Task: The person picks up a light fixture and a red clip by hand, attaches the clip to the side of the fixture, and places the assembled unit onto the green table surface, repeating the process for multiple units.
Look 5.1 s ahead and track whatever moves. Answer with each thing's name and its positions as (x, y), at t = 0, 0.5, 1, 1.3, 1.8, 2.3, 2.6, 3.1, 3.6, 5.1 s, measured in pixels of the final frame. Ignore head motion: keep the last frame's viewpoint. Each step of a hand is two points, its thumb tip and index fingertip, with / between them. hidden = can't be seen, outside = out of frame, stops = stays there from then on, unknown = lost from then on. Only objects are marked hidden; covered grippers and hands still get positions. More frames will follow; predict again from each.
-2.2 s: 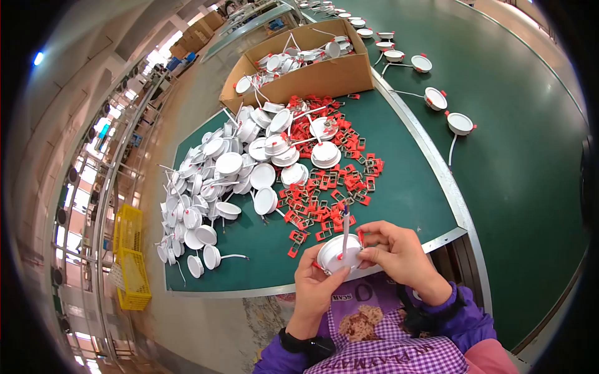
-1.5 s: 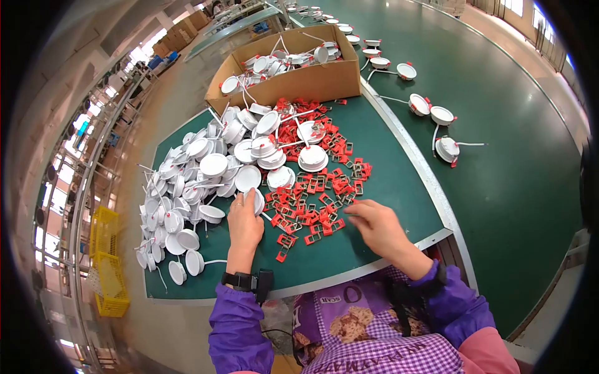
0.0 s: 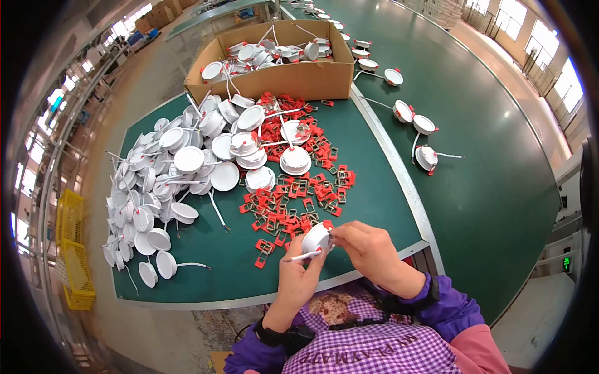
white round light fixture: (316, 240) (330, 255) (316, 256) (297, 261) (318, 259) (332, 250) (331, 251) (331, 250) (341, 256) (456, 141)
white round light fixture: (225, 176) (225, 176) (225, 176) (225, 176) (225, 176) (225, 176) (225, 176) (225, 176) (225, 176) (235, 200)
red spring clip: (328, 227) (344, 249) (335, 254) (321, 271) hidden hidden hidden hidden hidden hidden
red spring clip: hidden hidden hidden (326, 203) (371, 195) (334, 242) (340, 243) (344, 238) (354, 243) hidden
left hand: (323, 249)/(316, 236) (337, 270)/(332, 254) (319, 273)/(311, 254) (294, 265)/(290, 250) (323, 271)/(315, 249) (340, 258)/(333, 243) (345, 259)/(337, 246) (342, 258)/(337, 243) (354, 265)/(351, 252) (241, 207)/(233, 187)
right hand: (338, 242)/(335, 233) (348, 266)/(347, 244) (336, 233)/(339, 218) (333, 213)/(330, 202) (371, 195)/(370, 191) (348, 259)/(342, 246) (358, 261)/(348, 247) (358, 256)/(349, 251) (359, 260)/(354, 236) (349, 211)/(353, 198)

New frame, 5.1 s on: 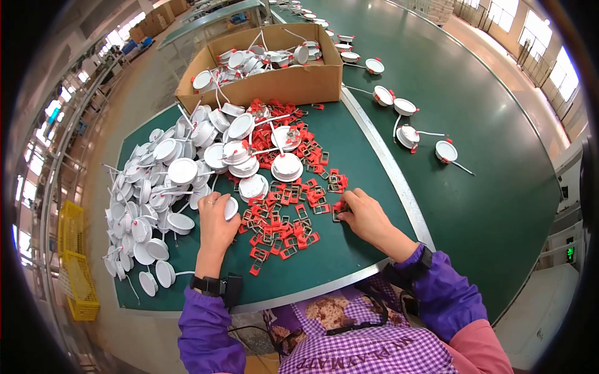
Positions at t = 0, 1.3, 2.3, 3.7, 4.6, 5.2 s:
white round light fixture: (229, 209) (309, 240) (323, 261) (314, 251) (318, 256) (325, 267)
red spring clip: (339, 208) (328, 229) (341, 247) hidden hidden hidden
red spring clip: hidden (336, 216) (336, 216) (326, 236) (328, 240) (341, 249)
left hand: (235, 215)/(226, 196) (315, 248)/(306, 230) (328, 270)/(325, 252) (317, 254)/(311, 249) (326, 262)/(316, 252) (332, 275)/(323, 259)
right hand: (342, 215)/(345, 202) (335, 241)/(336, 229) (341, 260)/(341, 241) (338, 245)/(338, 236) (345, 256)/(338, 248) (348, 264)/(342, 239)

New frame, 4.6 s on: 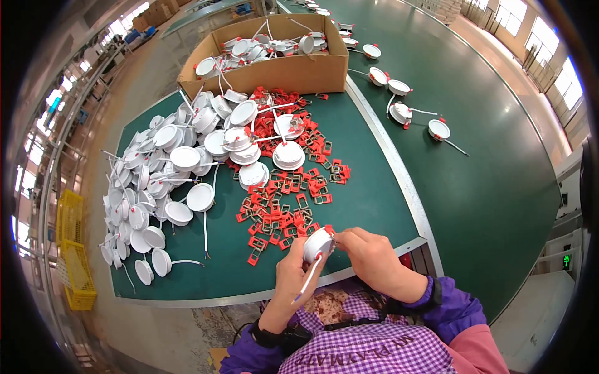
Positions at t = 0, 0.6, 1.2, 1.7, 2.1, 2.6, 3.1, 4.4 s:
white round light fixture: (318, 246) (314, 260) (337, 239) (454, 149) stops
white round light fixture: (200, 196) (200, 196) (200, 196) (204, 194) (203, 200) (277, 226) (304, 228) (311, 233)
red spring clip: (329, 231) (342, 240) (354, 221) hidden hidden hidden hidden hidden
red spring clip: hidden hidden hidden hidden hidden (336, 205) (323, 220) (332, 224)
left hand: (326, 254)/(316, 243) (332, 266)/(323, 250) (351, 251)/(346, 236) (204, 209)/(204, 185) (203, 210)/(200, 190) (269, 232)/(267, 222) (307, 236)/(298, 220) (313, 242)/(305, 226)
right hand: (346, 248)/(339, 239) (349, 256)/(343, 230) (363, 237)/(355, 216) (371, 195)/(364, 184) (327, 207)/(329, 205) (336, 214)/(343, 209) (330, 234)/(331, 226) (329, 233)/(332, 218)

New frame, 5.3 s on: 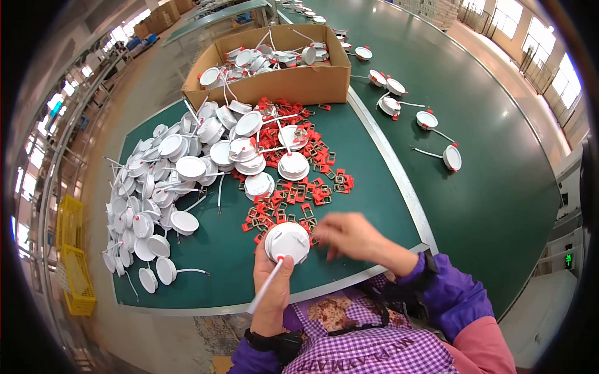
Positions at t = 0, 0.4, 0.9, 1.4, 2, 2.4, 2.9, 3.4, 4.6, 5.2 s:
white round light fixture: (287, 243) (298, 252) (321, 254) (321, 255) (322, 253) (324, 252) (329, 257) (345, 257) (453, 159) (453, 159)
white round light fixture: (184, 223) (184, 223) (184, 223) (184, 223) (184, 223) (184, 223) (184, 223) (184, 223) (206, 216) (297, 241)
red spring clip: hidden (323, 200) (335, 231) (341, 227) (334, 239) (336, 239) (345, 239) (356, 238) hidden hidden
red spring clip: hidden hidden hidden hidden hidden hidden hidden hidden (316, 239) (348, 230)
left hand: (294, 256)/(272, 226) (294, 255)/(284, 234) (320, 255)/(312, 238) (322, 257)/(312, 240) (327, 256)/(317, 240) (331, 256)/(320, 241) (341, 265)/(330, 244) (352, 265)/(345, 246) (209, 230)/(199, 205) (298, 249)/(292, 233)
right hand: (315, 235)/(318, 232) (323, 202)/(334, 197) (344, 219)/(344, 222) (353, 228)/(350, 228) (349, 249)/(345, 240) (348, 255)/(344, 246) (354, 254)/(352, 229) (364, 252)/(356, 236) (317, 254)/(318, 246) (352, 248)/(356, 243)

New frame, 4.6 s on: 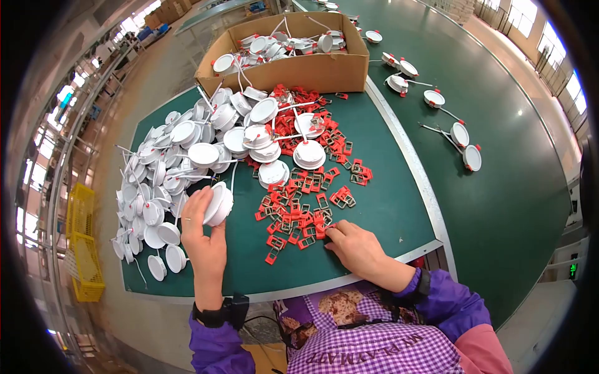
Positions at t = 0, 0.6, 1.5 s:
white round light fixture: (218, 204) (311, 232) (337, 234)
red spring clip: (330, 230) (362, 223) (355, 221)
left hand: (220, 218)/(210, 193) (312, 240)/(306, 223) (344, 243)/(335, 228)
right hand: (331, 246)/(331, 237) (366, 241)/(370, 236) (359, 238)/(361, 230)

